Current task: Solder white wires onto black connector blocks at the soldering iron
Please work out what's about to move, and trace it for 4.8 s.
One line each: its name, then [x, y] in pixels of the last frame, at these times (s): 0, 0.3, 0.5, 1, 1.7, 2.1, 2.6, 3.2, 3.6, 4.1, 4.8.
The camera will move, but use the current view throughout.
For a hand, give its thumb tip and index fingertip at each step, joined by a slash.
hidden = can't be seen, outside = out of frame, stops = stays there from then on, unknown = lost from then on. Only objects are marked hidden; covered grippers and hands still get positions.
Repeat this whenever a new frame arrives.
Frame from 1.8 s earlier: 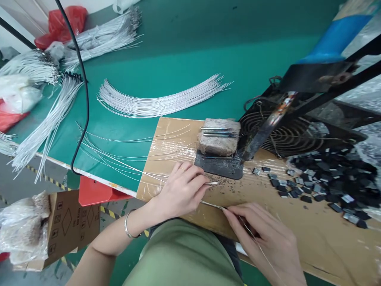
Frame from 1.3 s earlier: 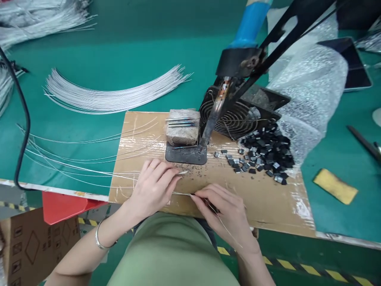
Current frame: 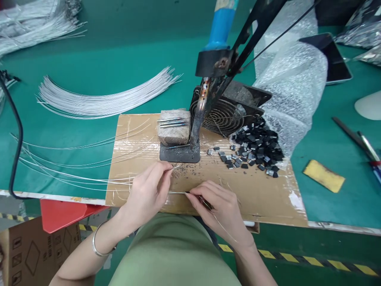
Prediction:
small bunch of white wires: [95, 179] [96, 179] [97, 178] [103, 155] [107, 159] [108, 158] [107, 158] [104, 159] [104, 165] [100, 164] [109, 162]
black connector block: [210, 152] [210, 152] [210, 152] [210, 152] [210, 151] [212, 154] [220, 160] [212, 170] stops
thin silver solder wire: [220, 224] [220, 224] [219, 224] [218, 211] [237, 190] [239, 190] [247, 187] [249, 193] [265, 191] [266, 197] [248, 201]
left hand: [168, 172]/[174, 170] [171, 175]/[179, 175] [172, 176]/[180, 176] [177, 178]/[176, 184] [174, 174]/[173, 176] [177, 174]/[177, 173] [178, 173]/[178, 177] [177, 174]/[178, 179] [179, 183]/[181, 186] [177, 179]/[179, 183] [177, 173]/[175, 176]
right hand: [190, 194]/[191, 200] [190, 192]/[190, 199] [190, 192]/[190, 199] [197, 192]/[192, 192] [210, 154]/[211, 151] [211, 157]/[213, 156] [217, 161]/[218, 157] [231, 160]/[220, 161] [286, 174]/[266, 172] [307, 191]/[257, 198] [223, 172]/[219, 168]

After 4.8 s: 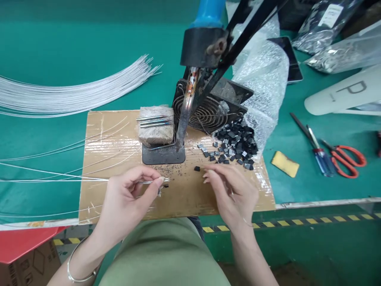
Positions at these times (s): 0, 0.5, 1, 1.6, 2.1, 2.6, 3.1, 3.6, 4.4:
small bunch of white wires: [74, 178] [76, 176] [74, 176] [85, 174] [85, 173] [85, 173] [86, 170] [87, 165] [91, 159]
black connector block: [197, 168] [199, 167] [200, 166] [175, 178] [173, 179] [173, 179] [176, 174] [176, 166] [177, 156]
thin silver solder wire: [233, 200] [220, 198] [221, 201] [216, 195] [212, 195] [212, 196] [202, 179] [210, 195] [212, 189]
left hand: [162, 180]/[160, 183] [162, 179]/[161, 181] [162, 178]/[159, 180] [171, 181]/[170, 185] [171, 179]/[170, 183] [170, 179]/[170, 183] [172, 174]/[169, 179] [171, 166]/[169, 170] [171, 156]/[171, 158]
right hand: [209, 172]/[204, 169] [200, 168]/[198, 166] [204, 167]/[201, 167] [180, 177]/[179, 175] [179, 179]/[175, 177] [179, 179]/[174, 178] [205, 178]/[200, 160] [192, 180]/[196, 184] [189, 169]/[194, 177]

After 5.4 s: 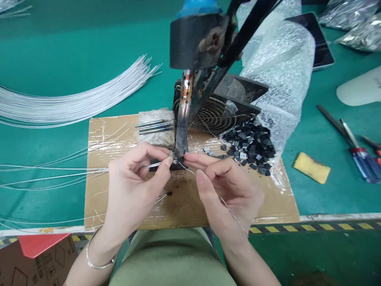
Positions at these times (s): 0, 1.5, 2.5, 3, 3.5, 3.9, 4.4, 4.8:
thin silver solder wire: [223, 200] [223, 202] [216, 204] stops

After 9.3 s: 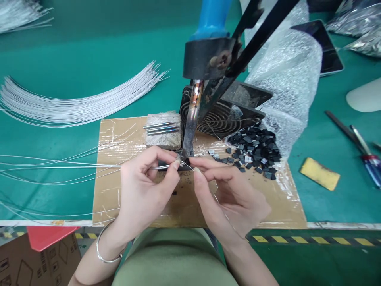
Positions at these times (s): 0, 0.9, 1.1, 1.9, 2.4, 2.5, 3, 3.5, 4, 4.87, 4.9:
small bunch of white wires: [90, 165] [91, 164] [90, 165] [90, 165] [89, 165] [90, 165] [88, 172] [75, 204] [62, 218] stops
small bunch of white wires: hidden hidden hidden hidden hidden hidden hidden [71, 184] [70, 184] [48, 205] [47, 205]
black connector block: [187, 161] [187, 162] [187, 161] [187, 161] [187, 161] [188, 161] [185, 168] [180, 185] [181, 194] stops
thin silver solder wire: [216, 199] [217, 199] [217, 199] [216, 199] [216, 199] [216, 199] [223, 199] [241, 195] [255, 210] [252, 218] [252, 219]
left hand: [177, 164]/[179, 168] [177, 163]/[179, 168] [177, 163]/[179, 168] [177, 164]/[179, 168] [177, 164]/[179, 168] [177, 165]/[179, 169] [173, 171]/[176, 175] [165, 190]/[171, 188] [131, 161]/[131, 155] [125, 184]/[128, 173] [127, 185]/[128, 176]
right hand: [195, 175]/[198, 182] [195, 176]/[197, 182] [194, 176]/[197, 182] [193, 175]/[197, 181] [193, 176]/[197, 181] [193, 177]/[197, 181] [203, 174]/[206, 176] [256, 182]/[215, 183] [240, 182]/[211, 187] [233, 183]/[210, 189] [233, 183]/[210, 189]

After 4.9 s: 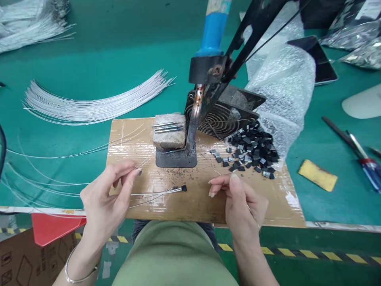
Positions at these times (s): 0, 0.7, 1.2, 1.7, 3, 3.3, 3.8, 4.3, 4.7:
small bunch of white wires: [71, 184] [83, 165] [88, 164] [94, 170] [103, 168] [106, 166] [112, 162] stops
black connector block: [213, 151] [213, 151] [213, 151] [215, 151] hidden [201, 178] [190, 178] [186, 176] [185, 176]
thin silver solder wire: [249, 210] [214, 207] [218, 209] [254, 187] [243, 193] [235, 195] [228, 194] stops
left hand: [135, 175]/[138, 166] [159, 191]/[158, 198] [163, 190]/[164, 196] [167, 189]/[167, 191] [174, 180]/[170, 186] [177, 179]/[173, 185] [180, 179]/[179, 182] [180, 177]/[181, 181] [181, 177]/[182, 181]
right hand: [232, 177]/[211, 184] [172, 206]/[176, 200] [175, 195]/[179, 201] [220, 155]/[219, 155] [207, 171]/[208, 176] [203, 171]/[203, 177] [193, 172]/[192, 175] [190, 172]/[189, 177] [189, 172]/[189, 177]

